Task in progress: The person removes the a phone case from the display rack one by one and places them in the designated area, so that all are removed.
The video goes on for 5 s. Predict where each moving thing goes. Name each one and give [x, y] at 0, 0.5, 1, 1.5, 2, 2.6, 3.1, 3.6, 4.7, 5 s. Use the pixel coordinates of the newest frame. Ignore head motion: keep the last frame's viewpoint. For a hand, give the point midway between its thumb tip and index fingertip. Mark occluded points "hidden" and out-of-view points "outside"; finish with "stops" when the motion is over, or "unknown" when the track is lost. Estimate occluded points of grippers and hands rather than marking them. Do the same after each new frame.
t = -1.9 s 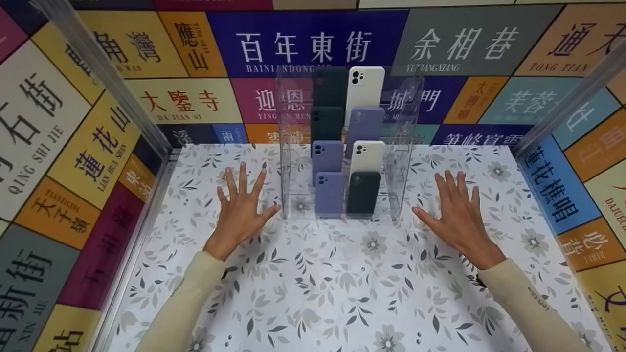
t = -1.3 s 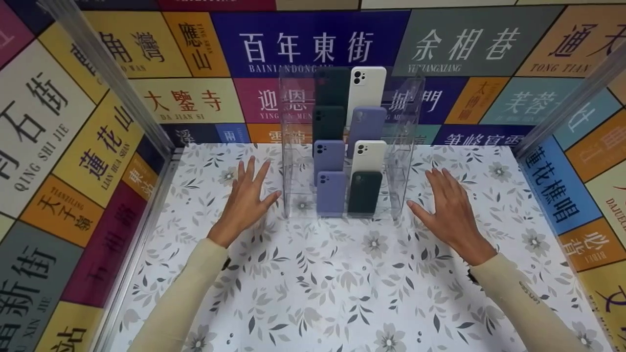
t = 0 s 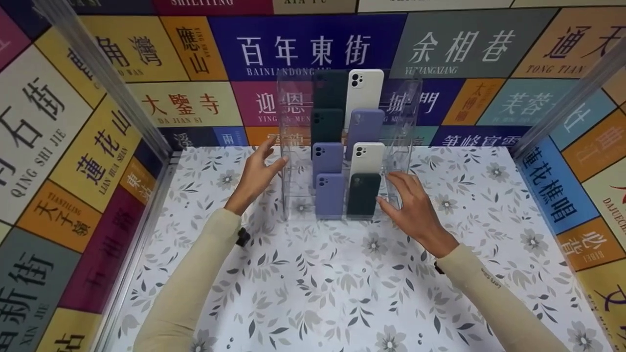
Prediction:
dark green phone case: [363, 195] [363, 195] [363, 195] [362, 194] [363, 196] [360, 195] [361, 194] [345, 204] [305, 237] [296, 244]
right hand: [387, 183] [380, 181] [381, 176] [381, 176] [382, 177] [379, 179] [382, 178] [365, 186] [323, 213] [315, 217]

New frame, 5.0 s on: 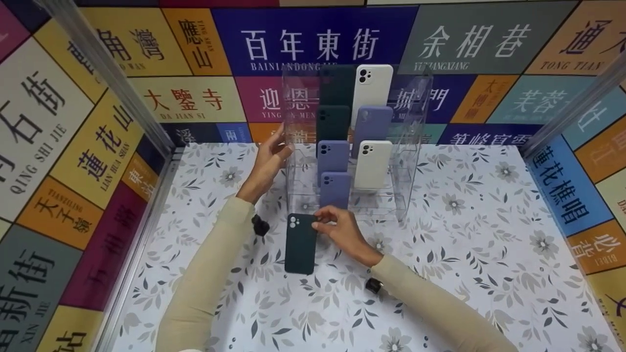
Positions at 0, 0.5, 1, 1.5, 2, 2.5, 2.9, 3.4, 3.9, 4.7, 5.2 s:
dark green phone case: [300, 243] [291, 251] [289, 254] stops
right hand: [319, 217] [309, 222] [306, 226] [304, 225] [311, 222] [327, 215] [342, 206] [359, 190] [367, 183] [359, 176] [354, 174]

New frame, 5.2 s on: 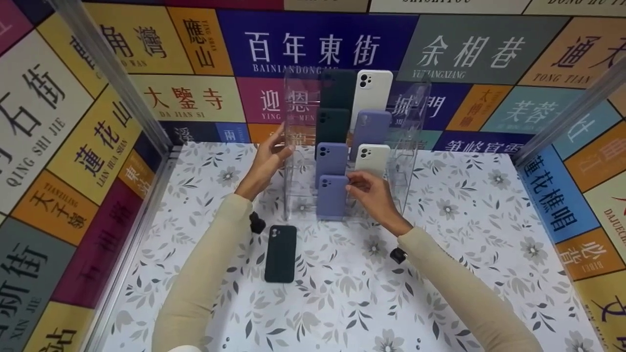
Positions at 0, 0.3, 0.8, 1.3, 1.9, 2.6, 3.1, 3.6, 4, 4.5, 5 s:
purple phone case: [332, 196] [332, 197] [333, 195] [337, 198] [331, 218] [323, 234] [316, 246] [312, 252] stops
right hand: [352, 177] [352, 179] [354, 177] [359, 180] [352, 198] [341, 210] [334, 218] [330, 224] [328, 225] [328, 225] [338, 218]

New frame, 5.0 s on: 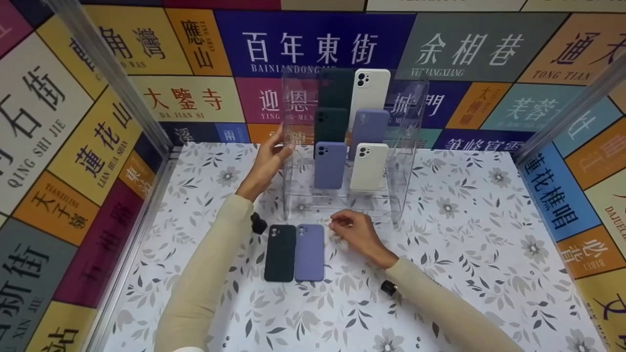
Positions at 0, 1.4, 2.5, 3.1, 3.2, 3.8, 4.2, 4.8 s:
right hand: [337, 217] [385, 172] [393, 148] [389, 148] [389, 148] [395, 145] [401, 146] [401, 157]

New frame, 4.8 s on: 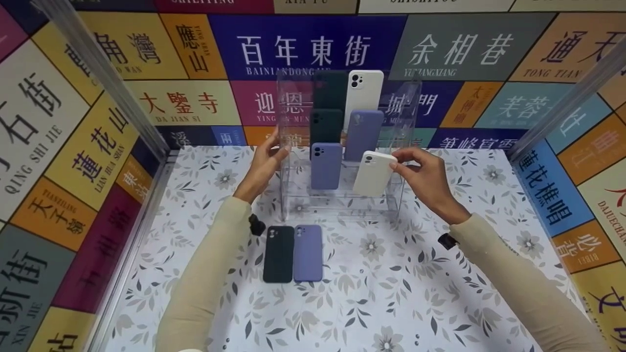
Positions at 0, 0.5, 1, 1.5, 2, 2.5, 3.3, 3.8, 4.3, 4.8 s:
white phone case: [374, 174] [367, 190] [361, 206] [356, 219] [351, 229] [343, 240] [337, 252] stops
right hand: [396, 156] [388, 171] [380, 187] [374, 198] [369, 206] [360, 214] [352, 220] stops

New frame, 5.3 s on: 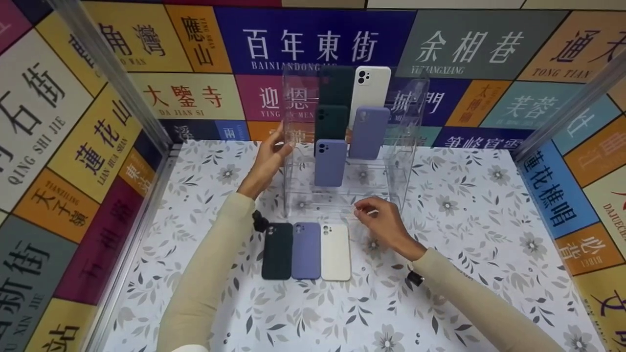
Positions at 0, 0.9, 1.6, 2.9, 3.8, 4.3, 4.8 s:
purple phone case: [330, 162] [330, 162] [330, 162] [333, 163] [357, 175] [363, 195] [370, 208]
right hand: [361, 205] [369, 177] [365, 155] [352, 147] [378, 160] [384, 179] [390, 192]

